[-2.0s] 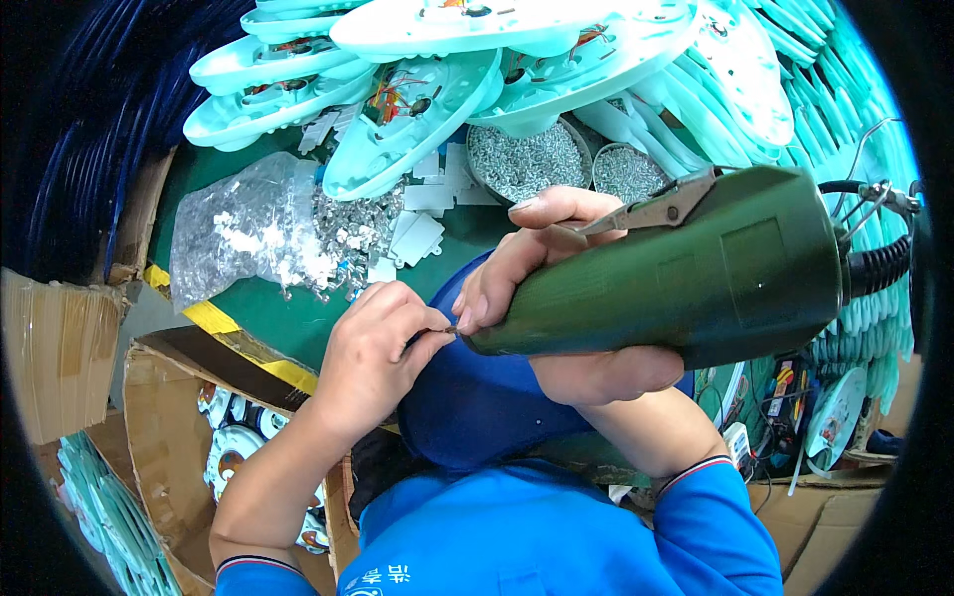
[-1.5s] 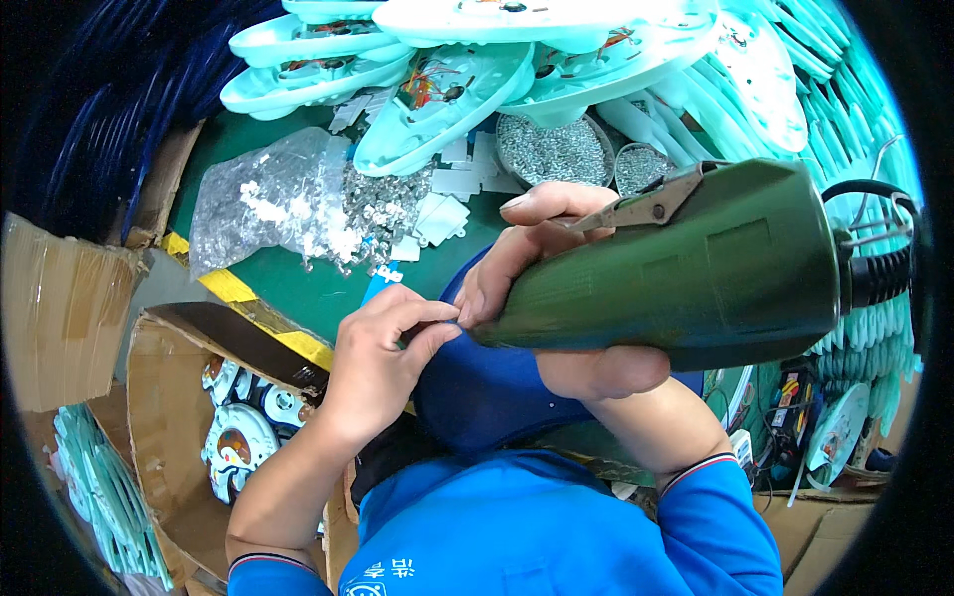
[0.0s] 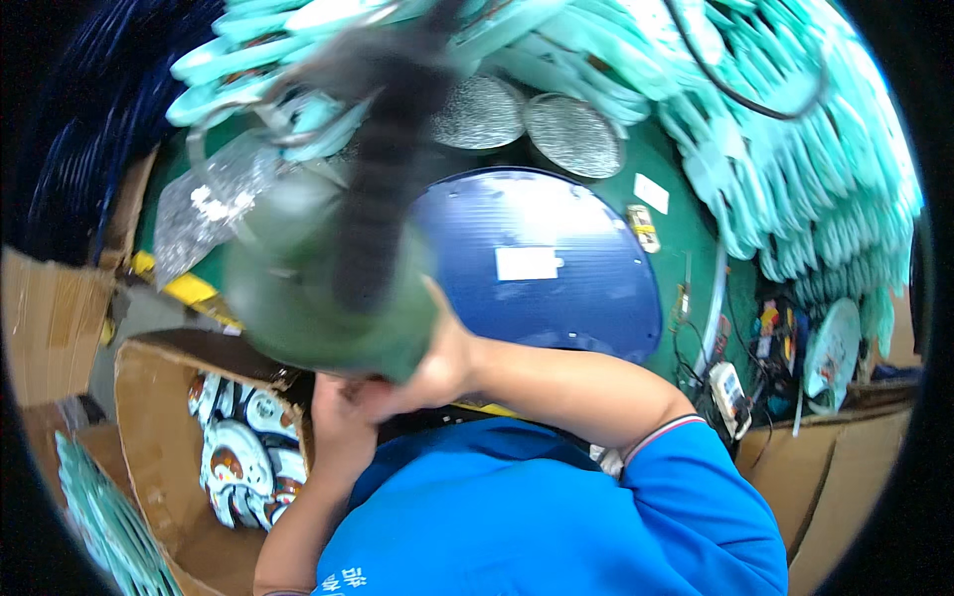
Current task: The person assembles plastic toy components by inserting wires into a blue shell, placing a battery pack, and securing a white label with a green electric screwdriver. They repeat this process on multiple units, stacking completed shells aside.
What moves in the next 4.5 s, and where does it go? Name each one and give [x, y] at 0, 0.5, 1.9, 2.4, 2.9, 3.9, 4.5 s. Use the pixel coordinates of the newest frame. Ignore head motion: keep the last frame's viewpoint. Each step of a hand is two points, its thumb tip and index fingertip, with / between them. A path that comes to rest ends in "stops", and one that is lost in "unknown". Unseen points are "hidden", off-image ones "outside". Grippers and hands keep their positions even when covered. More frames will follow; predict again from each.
green electric screwdriver: [328, 276] [713, 280] [792, 355] [791, 350] [789, 292] [738, 198] [738, 198]
navy blue plastic shell: [529, 276] [529, 276] [529, 276] [529, 276] [529, 276] [173, 451] hidden
left hand: [387, 384]/[355, 338] [432, 213]/[429, 186] [630, 352]/[627, 336] [596, 347]/[625, 308] [476, 328]/[479, 246] [128, 425]/[124, 413] [47, 192]/[43, 179]
right hand: [344, 411]/[302, 292] [779, 347]/[655, 179] [815, 416]/[781, 288] [802, 394]/[737, 281] [803, 304]/[756, 233] [471, 83]/[480, 32] [429, 18]/outside

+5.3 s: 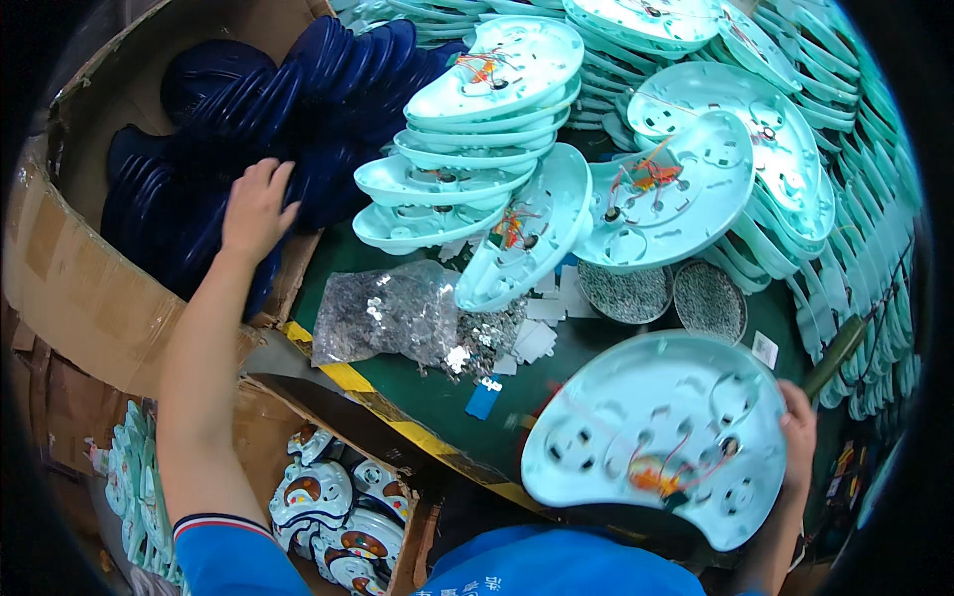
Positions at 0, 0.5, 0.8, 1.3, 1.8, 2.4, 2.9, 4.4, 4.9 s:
mint plastic shell with wiring: [656, 429] [636, 448] [634, 441] [631, 416] [632, 412] [679, 426] stops
navy blue plastic shell: hidden hidden hidden hidden [254, 142] [641, 281] [501, 393] [524, 423] [524, 426]
stack of navy blue shells: [306, 72] [316, 58] [310, 79] [299, 135] [333, 221] stops
left hand: [288, 205]/[286, 159] [330, 82]/[302, 59] [306, 126]/[292, 91] [329, 192]/[281, 166] [279, 119]/[249, 111] [508, 363]/[581, 328] [271, 439]/[298, 389] [433, 413]/[522, 408] [433, 433]/[522, 417]
right hand: [780, 417]/[775, 381] [736, 444]/[735, 427] [735, 441]/[732, 424] [735, 437]/[730, 410] [741, 406]/[738, 382] [681, 440]/[668, 401] [575, 440]/[568, 406] [558, 437]/[564, 439] [550, 440]/[564, 450]

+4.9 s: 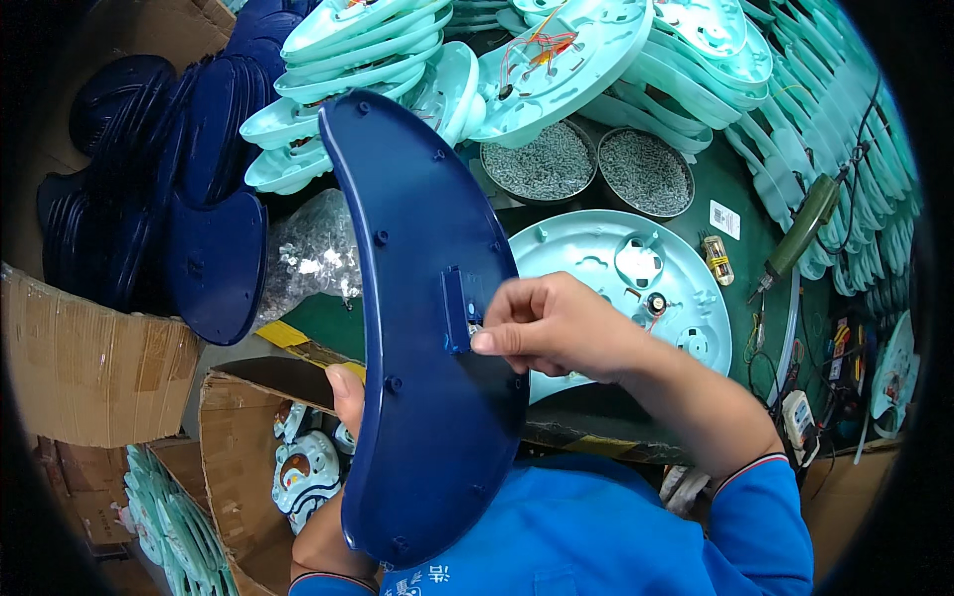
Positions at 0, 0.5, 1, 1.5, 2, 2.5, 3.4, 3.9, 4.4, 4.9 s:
navy blue plastic shell: [435, 328] [437, 329] [430, 342] [388, 335] [452, 325] [475, 326] [614, 280] [600, 284] [567, 298] [562, 296]
small metal battery contact: hidden hidden hidden hidden hidden hidden hidden [421, 302] [525, 293] hidden
left hand: [326, 351]/[439, 321] [321, 342]/[427, 311] [337, 349]/[415, 322] [369, 443]/[366, 301] [343, 318]/[440, 288] [391, 334]/[488, 306] [611, 410]/[596, 310] [408, 299]/[403, 290] [512, 302]/[512, 295] [522, 300]/[446, 187]
right hand: [473, 341]/[496, 350] [492, 347]/[488, 333] [482, 385]/[487, 357] [497, 315]/[504, 283] [543, 325]/[537, 315] [532, 322]/[534, 310] [708, 283]/[606, 268] [715, 218]/[614, 220] [664, 257]/[568, 268] [668, 278]/[569, 293]

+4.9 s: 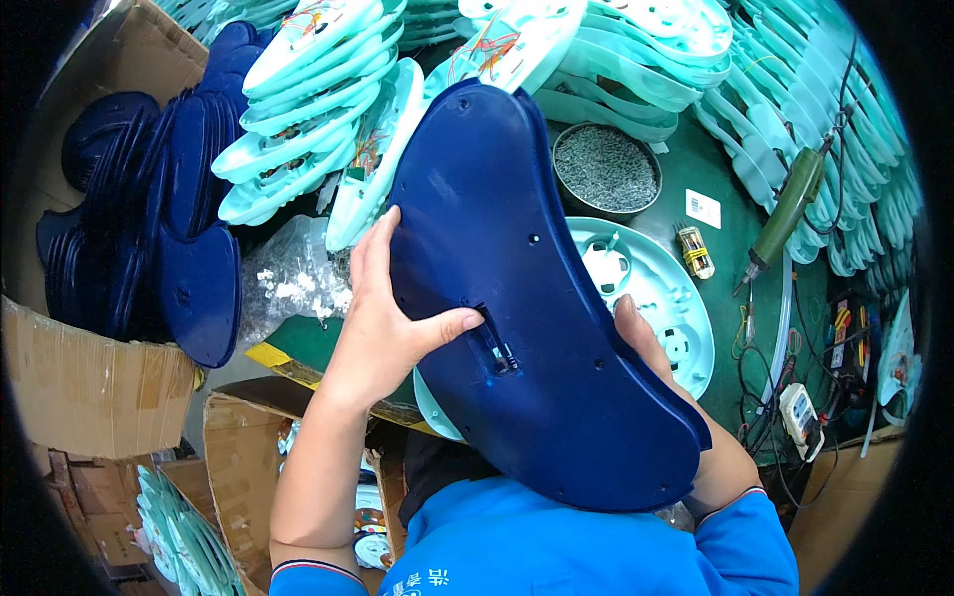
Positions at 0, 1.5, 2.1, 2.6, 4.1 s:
mint plastic shell with wiring: [634, 298] [634, 298] [634, 298] [574, 368] [565, 393]
navy blue plastic shell: [522, 305] [547, 258] [530, 265] [530, 265] [541, 296]
yellow-banded battery pack: [695, 252] [711, 204] [551, 232] [546, 232] hidden
left hand: [474, 313]/[392, 208] [572, 373]/[588, 346] [608, 439]/[628, 417] [540, 393]/[558, 401] [411, 309]/[374, 291]
right hand: [619, 280]/[523, 302] [693, 212]/[702, 188] [558, 246]/[547, 210] [546, 247]/[538, 210] [657, 249]/[681, 225]

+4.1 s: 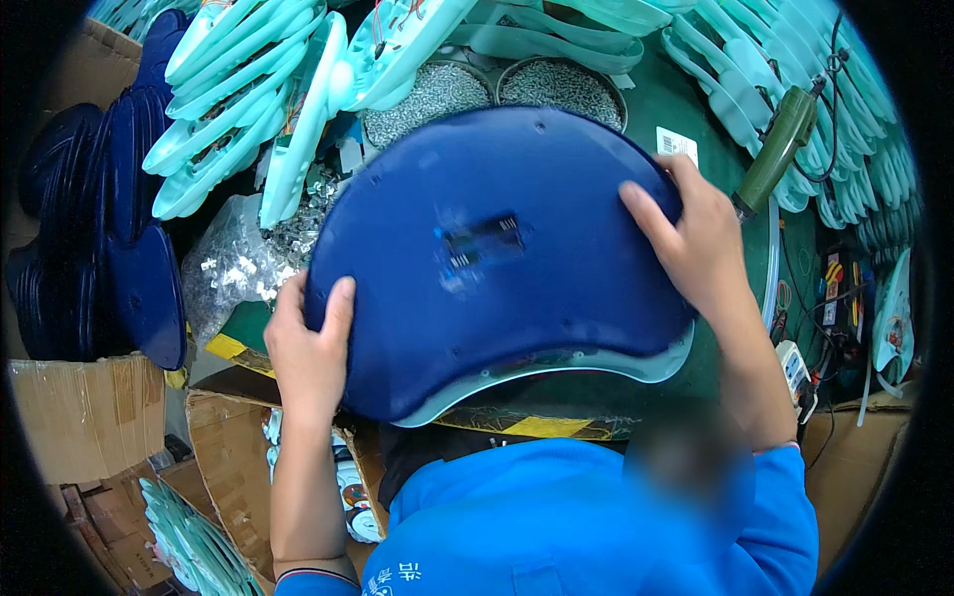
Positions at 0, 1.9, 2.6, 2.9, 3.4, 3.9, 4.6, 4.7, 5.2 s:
green electric screwdriver: [775, 149] [775, 149] [775, 149] [775, 149] [775, 148] [828, 212] [795, 403] [796, 412] [762, 392]
navy blue plastic shell: [492, 253] [513, 284] stops
left hand: [347, 283]/[309, 267] [507, 318]/[491, 221] [522, 316]/[537, 299] [520, 125]/[514, 111] [539, 111]/[542, 102] [558, 289]/[559, 276] [558, 348]/[555, 339] [558, 353]/[556, 343] [554, 358]/[549, 345]
right hand: [626, 194]/[654, 165] [534, 265]/[528, 259] [561, 317]/[544, 267] [745, 188]/[764, 153] [776, 149]/[787, 138] [879, 279]/[773, 119] [762, 539]/[717, 294] [764, 550]/[720, 304] [740, 462]/[627, 296]

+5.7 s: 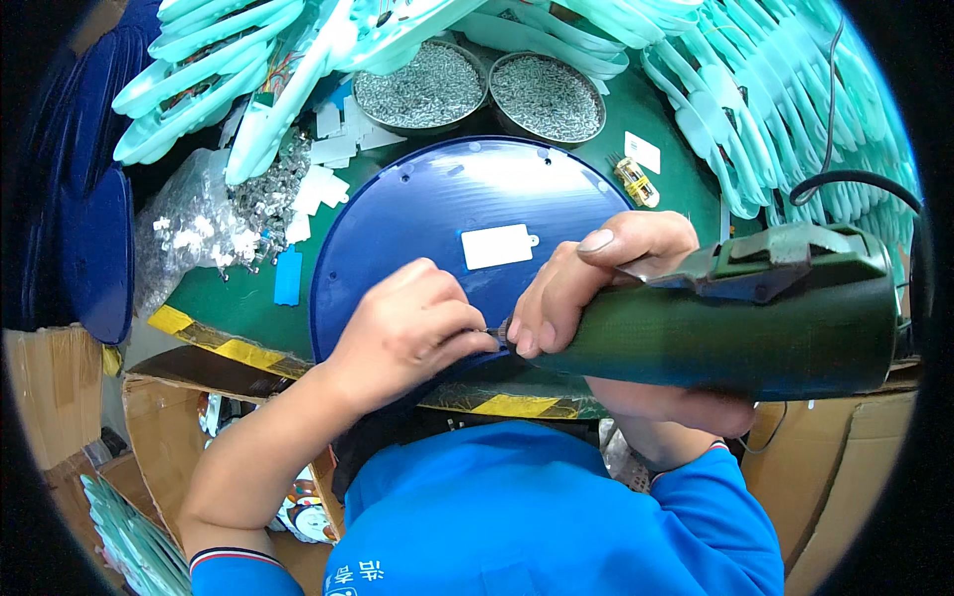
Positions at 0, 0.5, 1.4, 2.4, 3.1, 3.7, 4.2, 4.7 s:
green electric screwdriver: [715, 320] [629, 326] [539, 23] [638, 38] [720, 86] [694, 85] [722, 174] [727, 161]
left hand: [479, 340]/[472, 328] [446, 347]/[437, 333] [406, 211]/[392, 193] [466, 185]/[450, 166] [418, 130]/[422, 130] [515, 197]/[511, 180] [517, 273]/[505, 251] [522, 255]/[507, 236]
right hand: [699, 430]/[596, 223] [618, 434]/[441, 235] [539, 41]/[411, 42] [746, 111]/outside [803, 157]/[640, 23] [719, 104]/[578, 55] [797, 269]/[639, 96] [805, 252]/[659, 79]

